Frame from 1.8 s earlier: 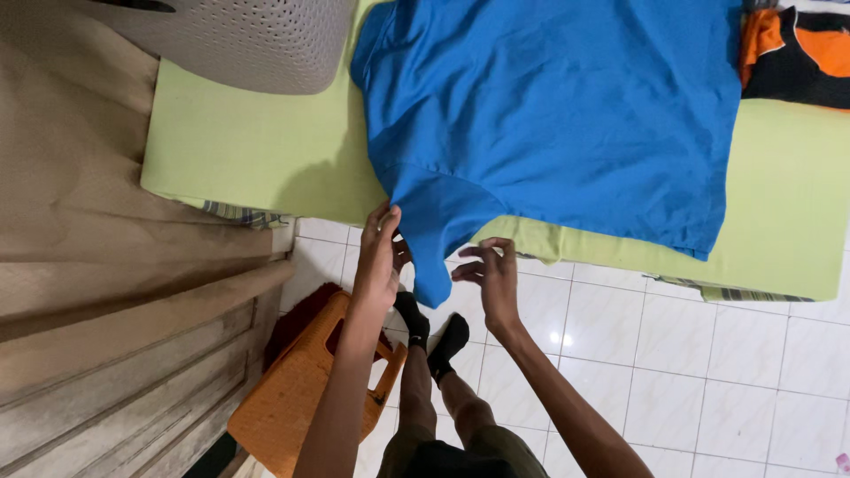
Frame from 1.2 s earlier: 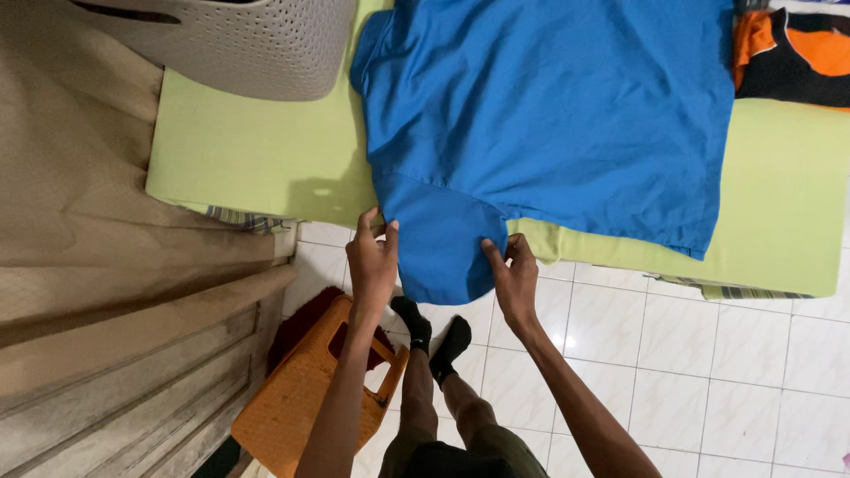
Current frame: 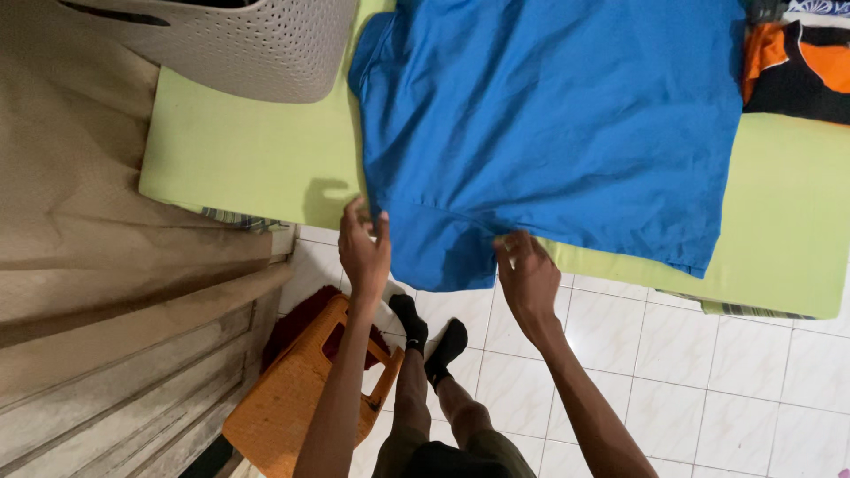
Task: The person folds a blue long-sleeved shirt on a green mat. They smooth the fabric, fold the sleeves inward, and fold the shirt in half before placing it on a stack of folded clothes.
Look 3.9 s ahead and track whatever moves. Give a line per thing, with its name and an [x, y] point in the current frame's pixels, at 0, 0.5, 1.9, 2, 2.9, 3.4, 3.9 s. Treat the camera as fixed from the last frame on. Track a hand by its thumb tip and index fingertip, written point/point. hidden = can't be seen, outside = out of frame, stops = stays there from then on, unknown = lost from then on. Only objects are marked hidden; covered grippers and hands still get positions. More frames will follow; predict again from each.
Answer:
blue shirt: [547, 106] [551, 107] [578, 80] [585, 74] [582, 100] [575, 32] [581, 39]
left hand: [385, 216]/[363, 204] [373, 182]/[364, 183] [408, 40]/[406, 11] [400, 34]/[399, 9] [425, 9]/outside outside outside
right hand: [498, 244]/[509, 245] [498, 227]/[502, 220] [473, 23]/outside [479, 15]/outside outside outside outside

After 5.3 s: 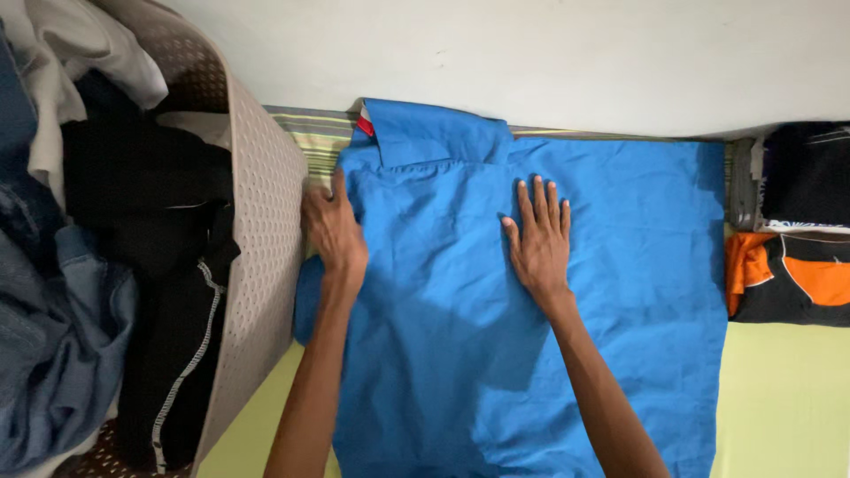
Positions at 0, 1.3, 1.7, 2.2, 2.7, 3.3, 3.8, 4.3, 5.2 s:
blue shirt: [525, 319] [511, 317] [511, 323] [505, 312] [502, 321] [514, 337] [527, 368] [548, 413] [531, 296]
left hand: [343, 216]/[335, 173] [407, 303]/[391, 268] [411, 318]/[402, 281] [368, 402]/[356, 366] [401, 460]/[396, 428] outside outside outside [426, 293]/[417, 283]
right hand: [505, 218]/[524, 183] [524, 306]/[536, 272] [511, 335]/[530, 301] [567, 412]/[587, 382] [630, 449]/[671, 441] outside outside outside [703, 376]/[700, 367]

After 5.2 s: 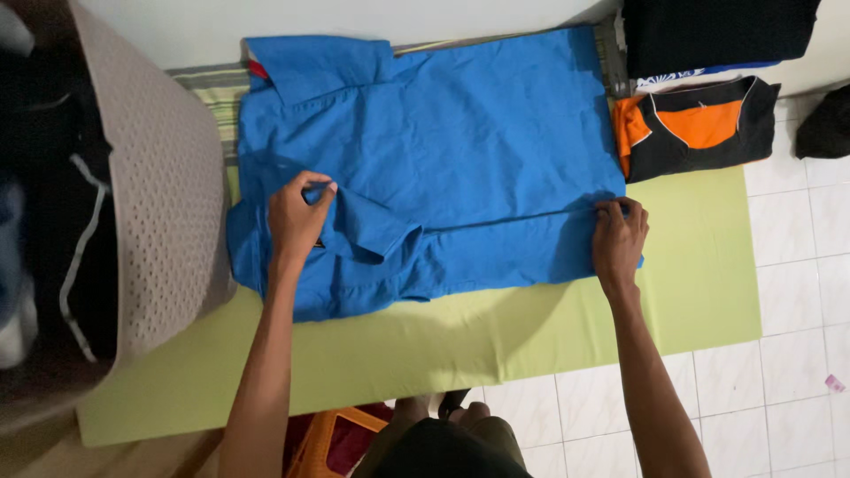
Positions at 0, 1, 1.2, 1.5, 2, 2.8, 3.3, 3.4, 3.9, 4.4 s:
blue shirt: [432, 173] [417, 176] [414, 179] [423, 180] [403, 179] [423, 176] [415, 172] [416, 174] [419, 174] [432, 173]
left hand: [331, 183]/[324, 179] [282, 286]/[260, 286] [278, 276]/[254, 277] [281, 273]/[255, 273] [311, 289]/[291, 259] [393, 264]/[381, 229] [443, 237]/[441, 203] [437, 240]/[437, 207] [347, 262]/[327, 229] [302, 250]/[273, 224]
right hand: [604, 213]/[601, 206] [405, 179]/[411, 185] [398, 195]/[399, 168] [366, 172]/[367, 157] [389, 283]/[388, 244] [570, 235]/[572, 208] [578, 214]/[599, 186] [562, 226]/[580, 197] [553, 227]/[577, 198] [407, 201]/[410, 178]

